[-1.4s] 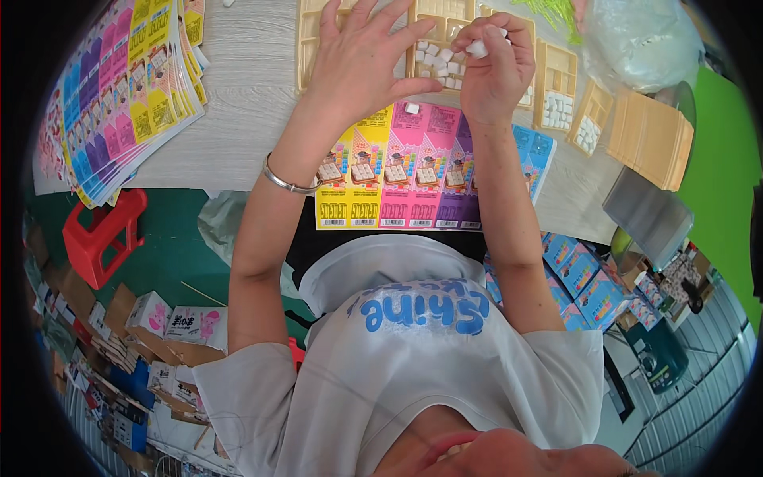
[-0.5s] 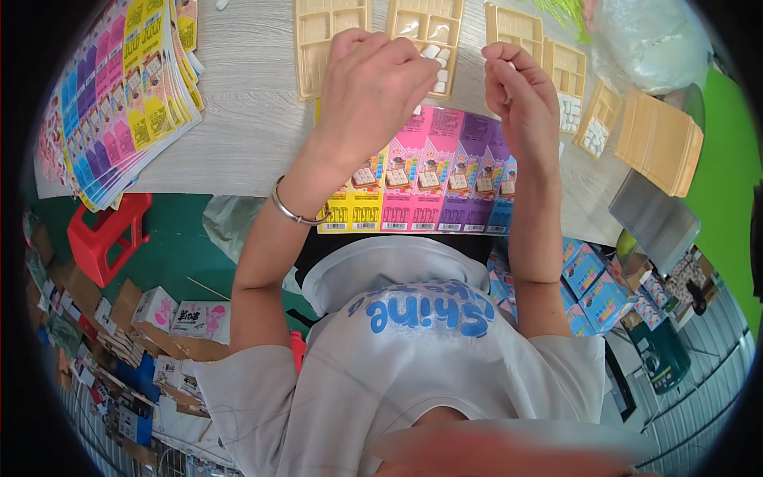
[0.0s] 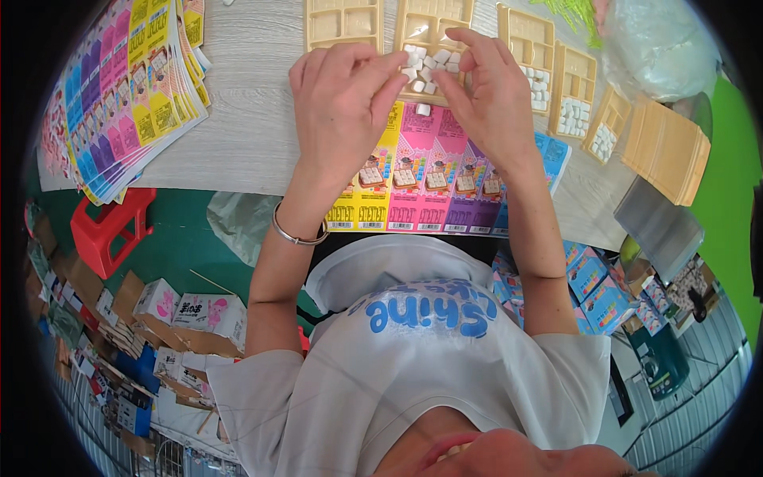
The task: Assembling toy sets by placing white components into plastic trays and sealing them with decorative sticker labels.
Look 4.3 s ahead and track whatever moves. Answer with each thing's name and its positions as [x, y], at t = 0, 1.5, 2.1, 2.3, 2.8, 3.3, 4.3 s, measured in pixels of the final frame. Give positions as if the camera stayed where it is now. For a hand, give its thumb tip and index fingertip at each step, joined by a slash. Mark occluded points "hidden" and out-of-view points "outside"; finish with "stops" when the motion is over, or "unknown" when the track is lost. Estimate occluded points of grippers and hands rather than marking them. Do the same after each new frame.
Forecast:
small white cube: [423, 110] [423, 110] [423, 110] [423, 110] [423, 110] [423, 110] [460, 90]
left hand: [406, 89]/[404, 60] [415, 83]/[422, 43] [393, 77]/[414, 45] [414, 92]/[431, 52] [445, 130]/[445, 59] [435, 127]/[444, 55] [406, 109]/[418, 44]
right hand: [440, 69]/[445, 37] [459, 81]/[466, 72] [434, 82]/[434, 73] [480, 73]/[475, 63] [493, 85]/[483, 67] [458, 96]/[461, 83] [457, 95]/[462, 86]

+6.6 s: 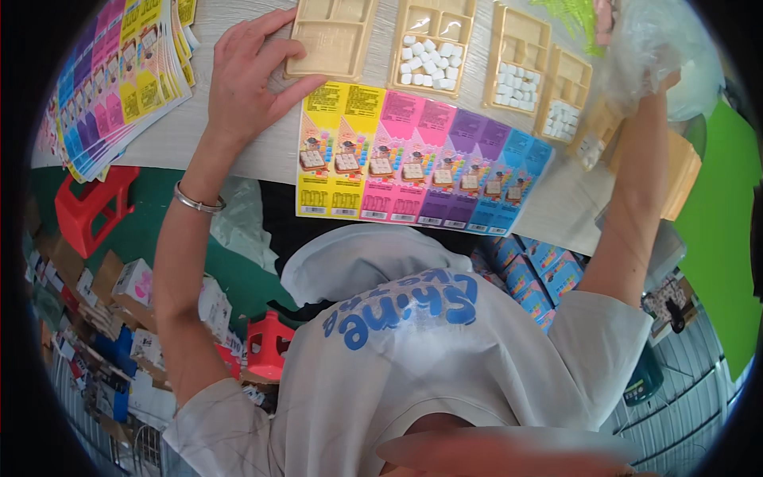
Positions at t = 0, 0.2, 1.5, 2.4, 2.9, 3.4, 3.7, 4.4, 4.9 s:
beige compartment tray: [331, 31] [250, 62] [301, 26] [310, 21] stops
left hand: [271, 90]/[261, 59] [231, 134]/[210, 115] [295, 87]/[279, 75] [287, 69]/[273, 58] [321, 111]/[320, 41] [336, 123]/[305, 48] [333, 124]/[313, 64] [289, 57]/outside [283, 71]/[295, 11]
right hand: [577, 21]/[577, 11] [530, 0]/outside outside [330, 39]/[332, 25] [434, 6]/outside [332, 41]/[338, 21] [334, 35]/[343, 21] [324, 75]/[322, 61] [316, 77]/[313, 68]

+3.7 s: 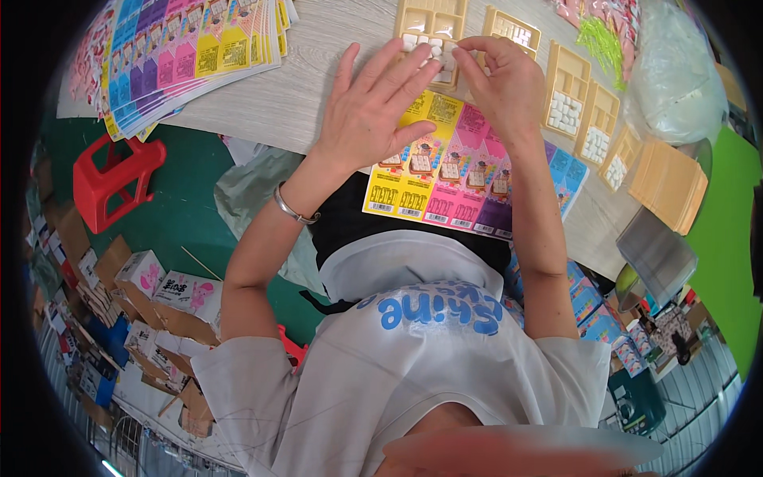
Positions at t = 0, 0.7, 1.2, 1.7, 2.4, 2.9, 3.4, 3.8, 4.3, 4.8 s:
left hand: [431, 125]/[430, 70] [412, 57]/[439, 16] [404, 66]/[426, 22] [422, 81]/[442, 32] [450, 116]/[470, 57] [478, 95]/[494, 55] [494, 130]/[511, 78] [505, 141]/[534, 85] [482, 184]/[489, 125] [470, 182]/[484, 127]
right hand: [452, 52]/[461, 44] [436, 82]/[437, 70] [429, 81]/[428, 73] [508, 85]/[503, 69] [496, 85]/[497, 72] [509, 100]/[500, 85] [535, 192]/[549, 171] [507, 211]/[531, 174] [577, 154]/[589, 136] [606, 37]/[603, 34]

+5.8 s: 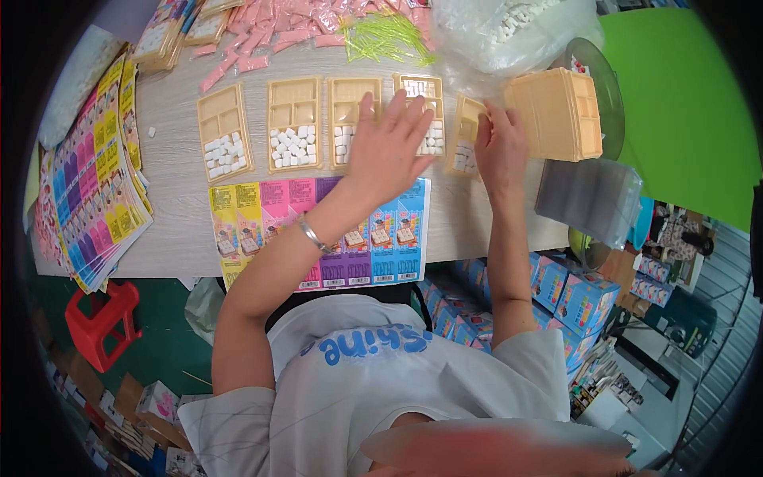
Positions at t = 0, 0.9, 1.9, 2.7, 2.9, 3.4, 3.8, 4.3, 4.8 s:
beige compartment tray: [293, 124] [293, 124] [305, 124] [308, 121] [306, 123] [303, 137] stops
left hand: [423, 154]/[424, 107] [390, 162]/[375, 114] [338, 148]/[313, 108] [345, 150]/[308, 112] [342, 151]/[312, 112] [231, 150]/[207, 125] [242, 152]/[218, 123] [183, 126]/[172, 114] [158, 96]/[158, 95]
right hand: [480, 113]/[478, 104] [419, 79]/[418, 74] [402, 43]/[406, 42] [327, 77]/[326, 68] [391, 65]/[402, 63] [337, 54]/[343, 52] [243, 107]/[243, 102] [329, 167]/[321, 155] [379, 246]/[378, 243]

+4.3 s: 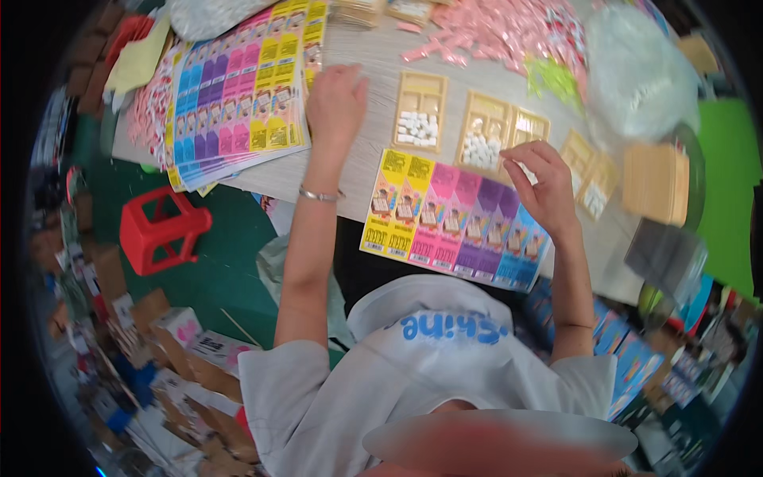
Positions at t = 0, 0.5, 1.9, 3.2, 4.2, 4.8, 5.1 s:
small pink packet: hidden hidden hidden [504, 40] [436, 85] stops
small pink packet: hidden hidden hidden hidden hidden [407, 46] [453, 47]
left hand: [363, 84]/[353, 68] [334, 48]/[332, 48] [432, 208]/[431, 167] [399, 150]/[397, 123] [426, 100]/[420, 79] [437, 122]/[439, 89] [430, 123]/[433, 88]
right hand: [506, 166]/[503, 154] [513, 246]/[516, 242] [630, 219]/[636, 211] [524, 36]/[524, 32] [442, 79]/[449, 74] [412, 48]/[417, 43] [462, 52]/[462, 46]

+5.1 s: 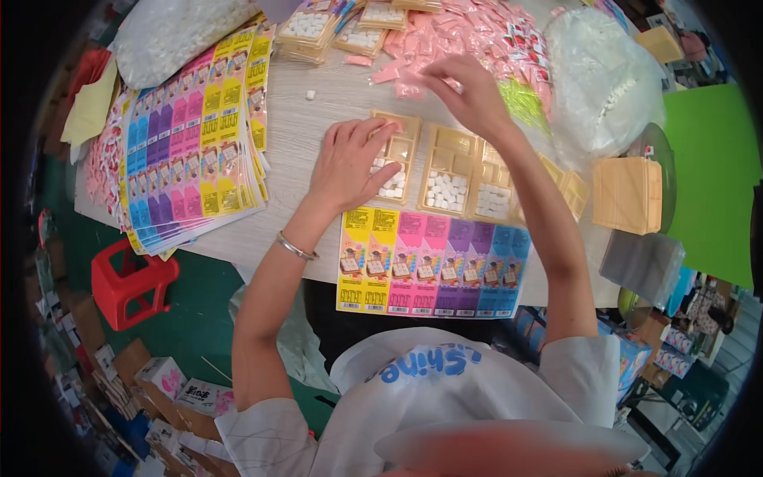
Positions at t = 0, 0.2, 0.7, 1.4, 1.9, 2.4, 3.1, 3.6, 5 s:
small pink packet: [414, 79] [456, 139] stops
small pink packet: hidden [406, 91] [412, 89] [500, 156] stops
left hand: [392, 166]/[394, 126] [392, 165]/[391, 124] [396, 167]/[397, 126] [392, 167]/[396, 125] [391, 166]/[392, 126] [382, 164]/[393, 125] [371, 150]/[361, 106] [370, 152]/[369, 126] [552, 203]/[559, 184]
right hand: [424, 84]/[425, 77] [465, 135]/[464, 129] [417, 93]/[421, 85] [493, 117]/[494, 104] [446, 77]/[452, 72] [552, 139]/[553, 136] [490, 109]/[488, 105] [498, 70]/[498, 79] [568, 188]/[579, 172]

